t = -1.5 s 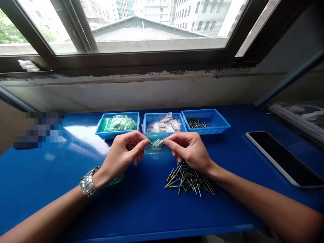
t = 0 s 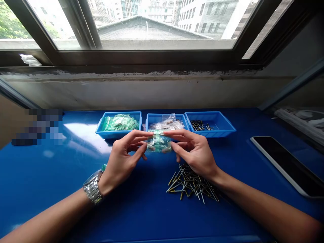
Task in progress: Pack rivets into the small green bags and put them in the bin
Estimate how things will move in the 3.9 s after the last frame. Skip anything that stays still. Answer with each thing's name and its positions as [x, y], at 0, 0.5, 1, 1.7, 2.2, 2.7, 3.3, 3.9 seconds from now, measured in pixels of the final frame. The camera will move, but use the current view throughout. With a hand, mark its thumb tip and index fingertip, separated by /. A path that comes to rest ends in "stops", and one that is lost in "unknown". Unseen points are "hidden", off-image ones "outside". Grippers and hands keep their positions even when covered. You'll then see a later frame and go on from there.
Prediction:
small green bag of rivets: [159, 142] [159, 143] [159, 147] [160, 141] [124, 116] [128, 120] [131, 120] [131, 120]
small green bag of rivets: [105, 168] [105, 168] [105, 168] [105, 168] [105, 168] [105, 168] [112, 173] [155, 155]
left hand: [151, 145]/[153, 136] [149, 143]/[152, 139] [155, 144]/[149, 152] [150, 143]/[153, 139] [121, 111]/[118, 120] [131, 114]/[122, 120] [116, 181]/[120, 166] [158, 148]/[158, 145]
right hand: [169, 144]/[164, 133] [167, 147]/[162, 135] [166, 147]/[167, 154] [169, 145]/[163, 136] [168, 149]/[163, 156] [168, 151]/[163, 158] [168, 151]/[163, 157] [161, 161]/[161, 161]

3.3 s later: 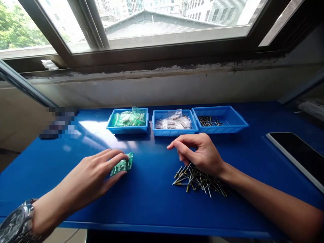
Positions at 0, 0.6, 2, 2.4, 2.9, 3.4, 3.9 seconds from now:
small green bag of rivets: [122, 165] [161, 149] [166, 137] [166, 139] [164, 141] [164, 137] [164, 138]
left hand: [125, 172]/[129, 159] [164, 142]/[164, 139] [154, 142]/[158, 132] [153, 141]/[158, 134] [159, 140]/[151, 149] [156, 140]/[157, 137] [154, 139]/[157, 133]
right hand: [174, 145]/[169, 151] [167, 155]/[167, 155] [176, 142]/[169, 126] [175, 143]/[168, 129] [171, 142]/[177, 156] [174, 142]/[168, 134] [175, 143]/[169, 133]

